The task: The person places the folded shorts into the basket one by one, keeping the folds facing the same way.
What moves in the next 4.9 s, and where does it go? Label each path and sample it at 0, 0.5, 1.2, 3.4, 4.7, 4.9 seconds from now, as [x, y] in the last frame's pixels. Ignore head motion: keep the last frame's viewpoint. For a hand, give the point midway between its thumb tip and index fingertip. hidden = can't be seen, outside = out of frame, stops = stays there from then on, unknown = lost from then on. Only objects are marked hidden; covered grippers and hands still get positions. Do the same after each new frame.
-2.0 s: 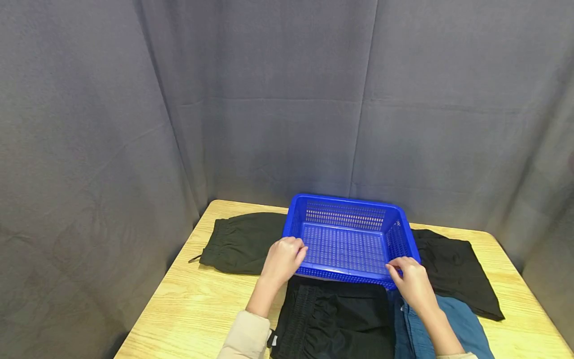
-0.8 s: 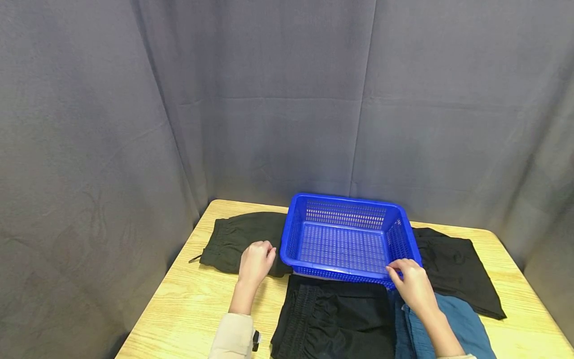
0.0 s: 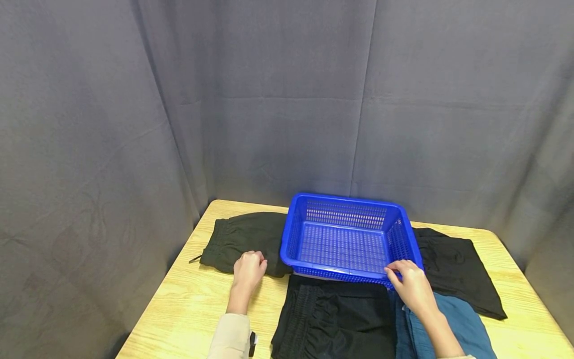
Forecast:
left hand: [266, 257] [265, 266] [263, 274] [247, 253] [248, 238] [247, 238]

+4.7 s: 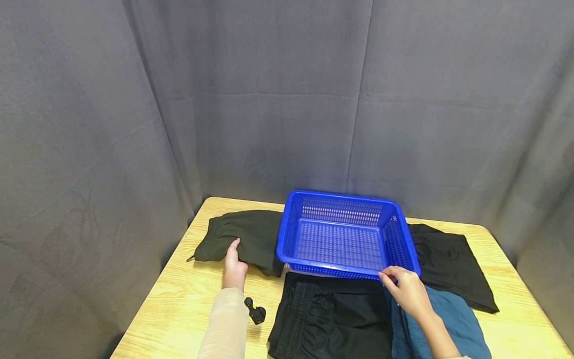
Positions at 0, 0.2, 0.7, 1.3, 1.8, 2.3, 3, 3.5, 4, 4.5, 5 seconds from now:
dark olive green folded shorts: [242, 236] [241, 237] [239, 234] [236, 220] [231, 214] [232, 208] [236, 205] [242, 203] [251, 209] [266, 215] [280, 220]
left hand: [244, 236] [243, 236] [241, 231] [239, 219] [237, 212] [239, 206] [243, 204] [247, 202] [256, 208] [268, 214] [283, 219]

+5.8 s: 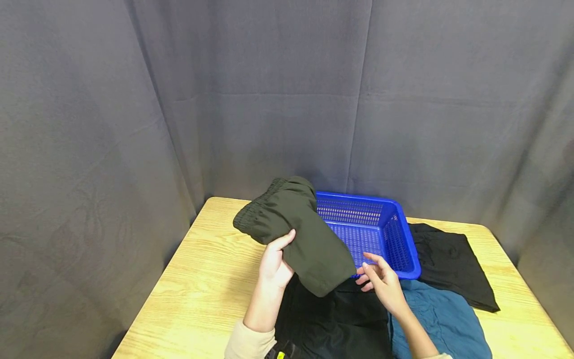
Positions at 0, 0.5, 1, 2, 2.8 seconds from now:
dark olive green folded shorts: [296, 227] [308, 233] [314, 233] [323, 242] [341, 249]
left hand: [297, 226] [308, 230] [316, 231] [320, 241] [310, 246]
right hand: [360, 255] [364, 246] [357, 247] [367, 242] [379, 221]

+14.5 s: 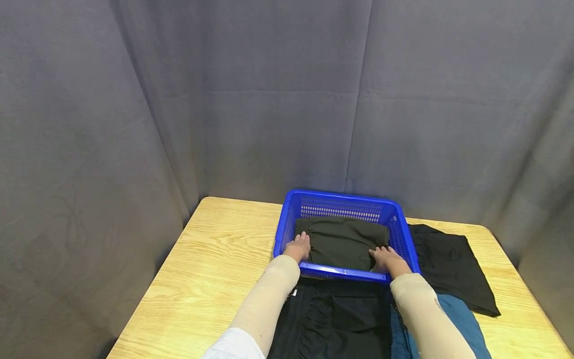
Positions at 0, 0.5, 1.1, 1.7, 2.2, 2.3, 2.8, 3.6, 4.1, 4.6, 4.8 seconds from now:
left hand: [306, 240] [310, 244] [315, 242] [317, 238] [319, 239] [319, 242] [316, 252] [310, 265] [306, 273] [305, 281] [305, 282]
right hand: [366, 258] [362, 255] [363, 246] [366, 247] [365, 252] [365, 256] [363, 266] [357, 279] [351, 286] [348, 292] [349, 293]

